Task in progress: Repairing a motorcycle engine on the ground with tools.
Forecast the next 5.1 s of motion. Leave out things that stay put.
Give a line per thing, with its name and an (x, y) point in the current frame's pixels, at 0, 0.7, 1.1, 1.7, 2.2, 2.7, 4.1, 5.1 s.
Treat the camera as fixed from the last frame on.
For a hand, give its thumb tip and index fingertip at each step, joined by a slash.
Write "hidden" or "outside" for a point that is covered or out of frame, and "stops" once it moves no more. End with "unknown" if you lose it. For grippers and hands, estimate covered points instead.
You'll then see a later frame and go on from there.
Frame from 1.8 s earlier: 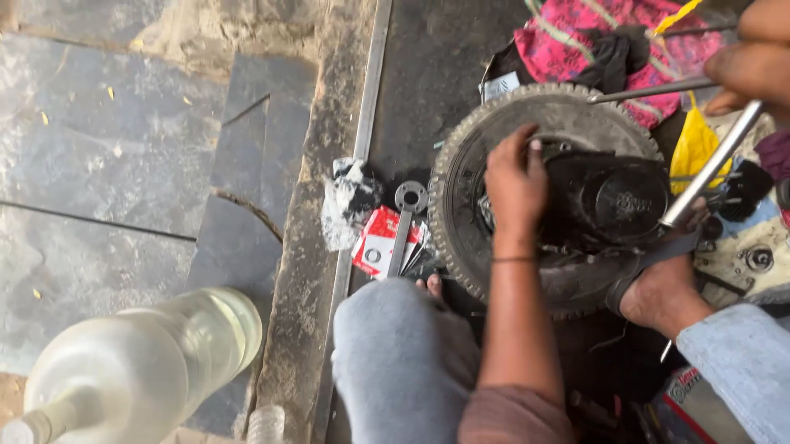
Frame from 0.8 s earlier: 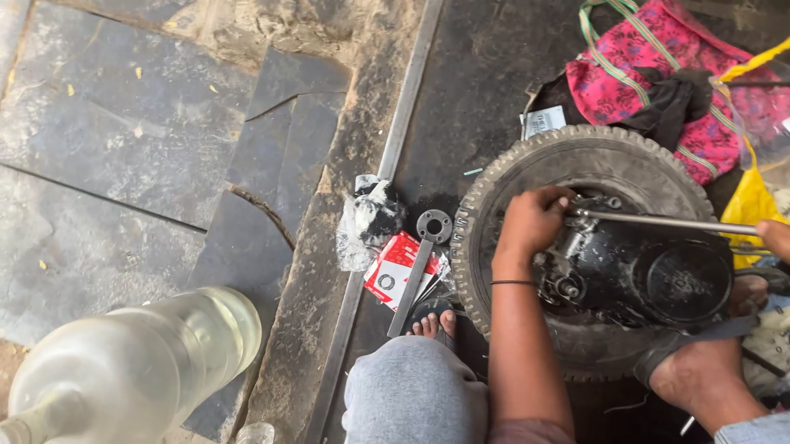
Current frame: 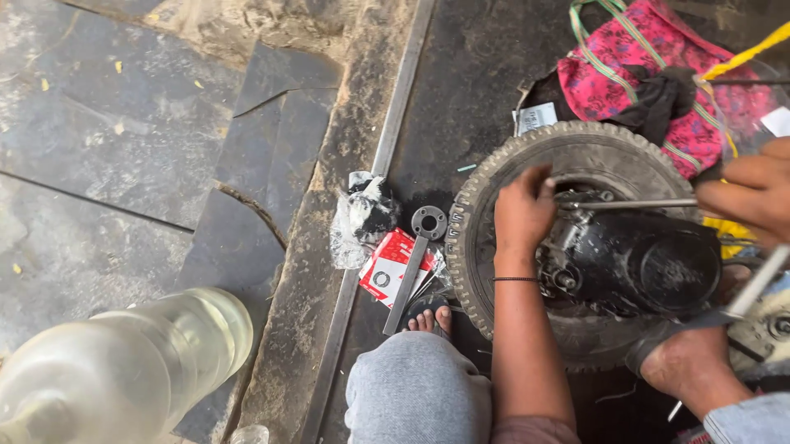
steel T-handle socket wrench: (685, 203) (713, 243) (689, 228) (724, 226) (700, 214) (639, 180) (773, 218) (782, 295)
left hand: (565, 188)/(561, 170) (733, 256)/(768, 196) (661, 175)/(735, 192) (623, 131)/(633, 189) (664, 89)/(643, 142) (576, 201)/(573, 187) (662, 215)/(648, 201) outside
right hand: (714, 219)/(676, 194) (687, 244)/(718, 193) (676, 224)/(722, 192) (709, 220)/(763, 219) (716, 209)/(738, 236) (730, 207)/(757, 207) outside outside

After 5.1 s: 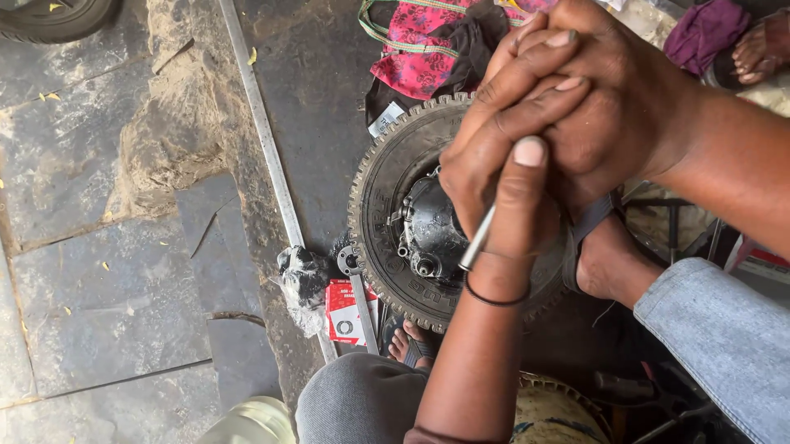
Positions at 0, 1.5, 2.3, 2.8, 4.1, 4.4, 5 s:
steel T-handle socket wrench: (488, 222) (499, 157) (545, 138) (487, 192) (552, 118) (556, 110) (587, 82)
left hand: (532, 142)/(574, 108) (500, 173)/(500, 146) (571, 183)/(484, 97) (527, 121)/(556, 56) (502, 81)/(466, 88) (493, 68)/(464, 77) (575, 152)/(549, 104)
right hand: (516, 158)/(534, 140) (594, 137)/(575, 130) (577, 170)/(557, 140) (538, 149)/(546, 134) (578, 128)/(548, 114) (576, 129)/(558, 119) (634, 57)/(618, 52)

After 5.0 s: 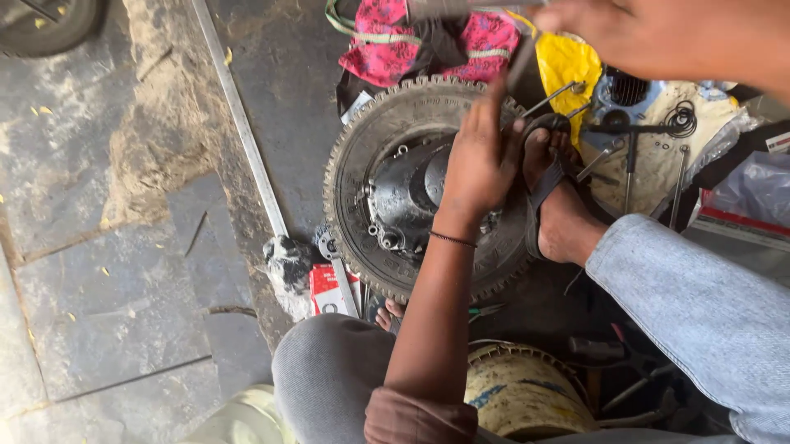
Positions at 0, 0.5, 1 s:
steel T-handle socket wrench: (521, 55) (587, 128) (603, 142)
left hand: (520, 123)/(493, 80) (549, 162)/(546, 150) (548, 174)/(545, 159)
right hand: (553, 28)/(544, 25) (657, 118)/(605, 115) (661, 132)/(638, 144)

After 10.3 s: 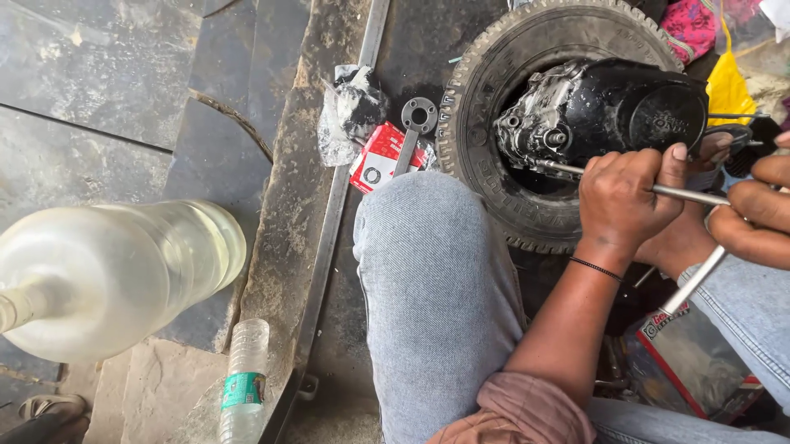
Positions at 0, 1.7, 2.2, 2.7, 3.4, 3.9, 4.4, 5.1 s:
steel T-handle socket wrench: (685, 195) (678, 195) (674, 206) (676, 134) (658, 138) (645, 156) (639, 131) (632, 93)
left hand: (684, 147)/(651, 188) (762, 211)/(703, 142) (685, 156)/(658, 186) (682, 100)/(654, 144) (736, 172)/(636, 96) (686, 153)/(723, 113) (614, 159)/(592, 120) (574, 119)/(557, 114)
right hand: (760, 221)/(734, 222) (691, 175)/(699, 150) unknown

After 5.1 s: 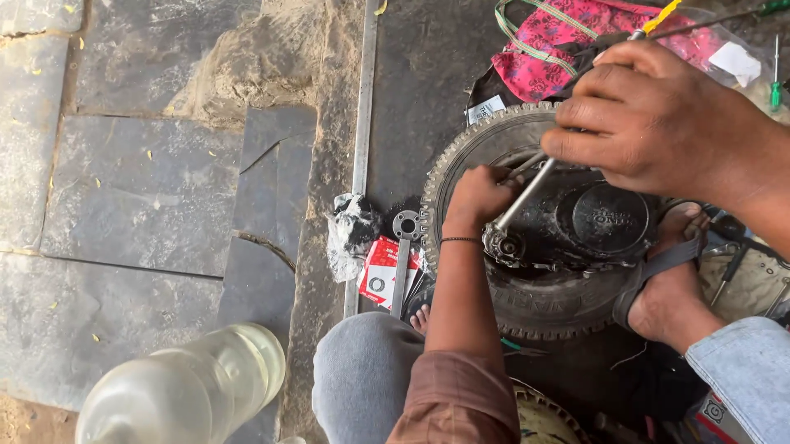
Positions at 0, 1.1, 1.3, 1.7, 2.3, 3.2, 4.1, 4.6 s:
steel T-handle socket wrench: (541, 160) (535, 173) (525, 169) (520, 164) (520, 162) (615, 167) (616, 147) (619, 113)
left hand: (521, 181)/(512, 178) (524, 155)/(564, 112) (514, 144)/(567, 133) (518, 125)/(553, 131) (503, 183)/(500, 171) (571, 190)/(559, 183) (598, 94)/(667, 99) (624, 28)/(671, 83)
right hand: (579, 138)/(549, 138) (556, 161)/(535, 152) (555, 152)/(545, 151) (561, 151)/(551, 152) (552, 157)/(541, 151) (683, 162)/(642, 148) (670, 148)/(626, 134) (638, 129)/(630, 118)

